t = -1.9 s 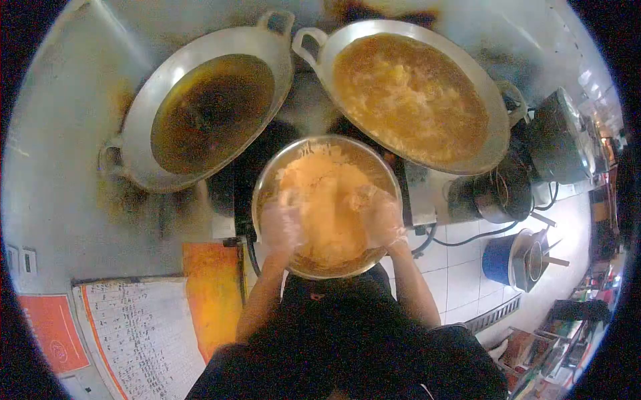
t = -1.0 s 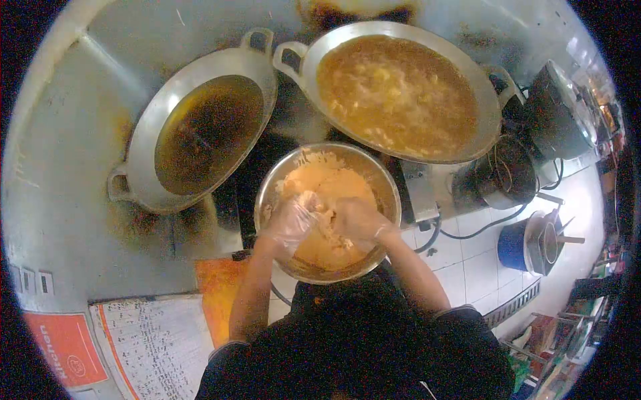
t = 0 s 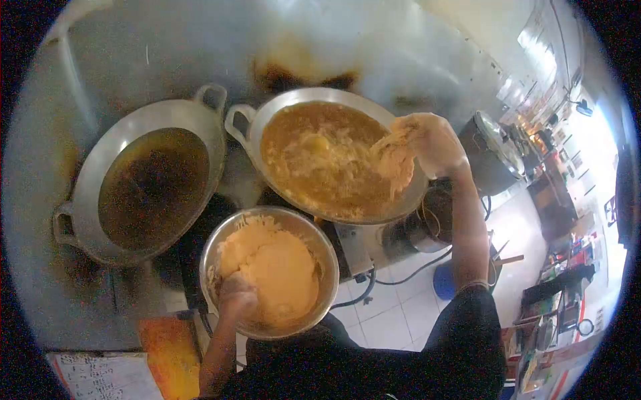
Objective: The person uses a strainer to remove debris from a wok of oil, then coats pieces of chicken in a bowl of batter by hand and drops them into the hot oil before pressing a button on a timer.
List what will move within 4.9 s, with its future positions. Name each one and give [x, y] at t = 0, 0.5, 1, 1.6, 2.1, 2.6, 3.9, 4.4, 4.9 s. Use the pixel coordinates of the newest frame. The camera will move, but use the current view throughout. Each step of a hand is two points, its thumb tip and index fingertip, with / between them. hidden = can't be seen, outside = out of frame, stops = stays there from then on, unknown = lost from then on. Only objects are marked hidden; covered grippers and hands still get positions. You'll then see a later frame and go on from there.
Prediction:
flour-coated chicken piece: [396, 157] [381, 137] hidden hidden hidden hidden hidden hidden hidden
flour-coated chicken piece: hidden hidden hidden [286, 286] [273, 283] [273, 278] [289, 128] hidden hidden
left hand: [255, 291]/[249, 285] [260, 281]/[248, 280] [254, 281]/[243, 283] [250, 283]/[242, 271] [242, 282]/[237, 272] [272, 280]/[267, 273] [280, 308]/[275, 301] [265, 289]/[254, 284] [247, 280]/[244, 279]
right hand: [405, 141]/[400, 131] [390, 119]/[387, 113] [308, 262]/[300, 255] [298, 285]/[300, 280] [280, 268]/[278, 261] [280, 281]/[278, 272] [298, 111]/[294, 110] [303, 204]/[294, 190] [274, 265]/[273, 257]

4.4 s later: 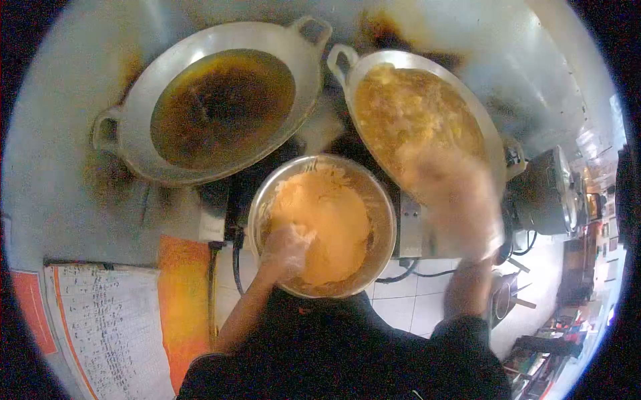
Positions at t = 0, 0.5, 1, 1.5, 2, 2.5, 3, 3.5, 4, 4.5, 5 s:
flour-coated chicken piece: hidden hidden hidden hidden [327, 238] [339, 249] [356, 235] [486, 178] hidden hidden hidden
left hand: [314, 243]/[303, 234] [297, 228]/[293, 226] [295, 235]/[293, 233] [297, 231]/[294, 229] [316, 242]/[316, 225] [327, 232]/[313, 220] [301, 200]/[298, 197] [303, 218]/[301, 211] [304, 221]/[299, 215] [305, 232]/[297, 225] [297, 236]/[296, 217]
right hand: [412, 176]/[406, 156] [330, 220]/[331, 212] [353, 232]/[352, 221] [350, 236]/[349, 225] [339, 245]/[334, 225] [346, 248]/[348, 235] [364, 244]/[365, 230] [505, 172]/[504, 158] [494, 184]/[492, 176] [321, 240]/[322, 230] [330, 223]/[334, 208]

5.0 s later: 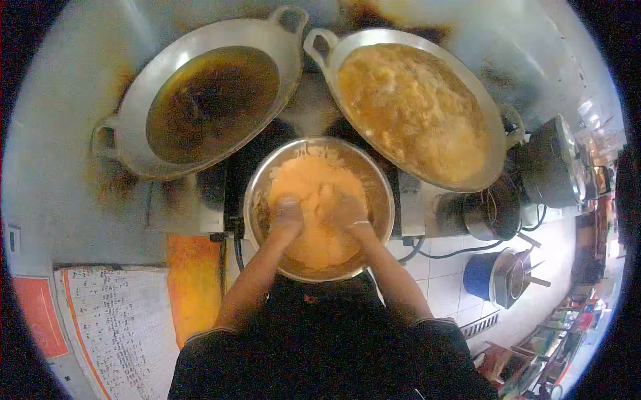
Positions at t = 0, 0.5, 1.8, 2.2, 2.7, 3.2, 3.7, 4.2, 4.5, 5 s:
flour-coated chicken piece: [325, 202] [319, 201] [329, 224] [383, 162] [377, 86] hidden hidden hidden hidden hidden
left hand: [296, 222]/[294, 203] [290, 206]/[289, 201] [293, 196]/[281, 193] [313, 217]/[310, 207] [340, 233]/[337, 236] [340, 234]/[336, 235] [339, 229]/[332, 225] [302, 215]/[302, 211] [305, 214]/[305, 210] [298, 212]/[293, 213]
right hand: [326, 205]/[329, 190] [322, 194]/[333, 183] [341, 220]/[342, 215] [408, 153]/[410, 143] [392, 76]/[398, 76] [356, 156]/[354, 141] [342, 198]/[345, 193] [334, 214]/[335, 204] [331, 216]/[332, 211] [335, 207]/[343, 193]

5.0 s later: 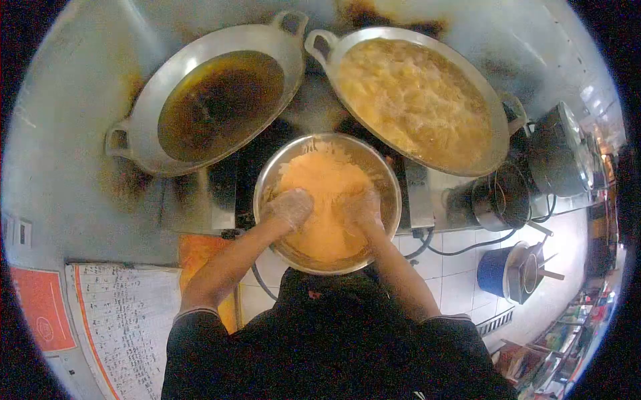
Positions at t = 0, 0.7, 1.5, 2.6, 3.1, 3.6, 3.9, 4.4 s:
flour-coated chicken piece: [344, 205] [325, 208] [331, 206] [406, 135] [447, 56] hidden hidden hidden
left hand: [307, 207]/[303, 208] [293, 207]/[288, 205] [315, 200]/[314, 187] [294, 185]/[287, 179] [311, 219]/[302, 215] [316, 178]/[313, 162] [321, 186]/[323, 172] [315, 234]/[314, 229]
right hand: [344, 201]/[351, 187] [333, 211]/[337, 201] [342, 209]/[344, 196] [429, 128]/[419, 113] [451, 44]/[446, 41] [470, 62]/[467, 52] [347, 194]/[350, 185] [350, 214]/[349, 206]

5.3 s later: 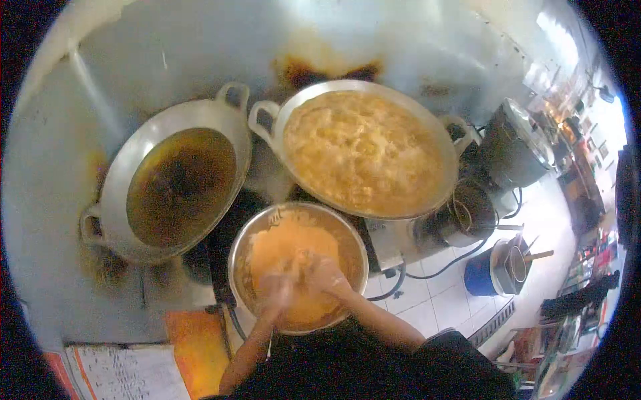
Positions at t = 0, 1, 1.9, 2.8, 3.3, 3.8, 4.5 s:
flour-coated chicken piece: [302, 265] [320, 257] [347, 260] [332, 171] hidden hidden hidden
left hand: [299, 273]/[289, 264] [290, 289]/[281, 278] [292, 297]/[280, 289] [291, 290]/[283, 283] [288, 273]/[296, 273] [276, 249]/[283, 250] [304, 314]/[302, 292]
right hand: [304, 270]/[305, 261] [325, 260]/[329, 253] [357, 254]/[360, 249] [354, 150]/[356, 147] [284, 295]/[279, 283] [302, 315]/[297, 295] [307, 273]/[309, 263]

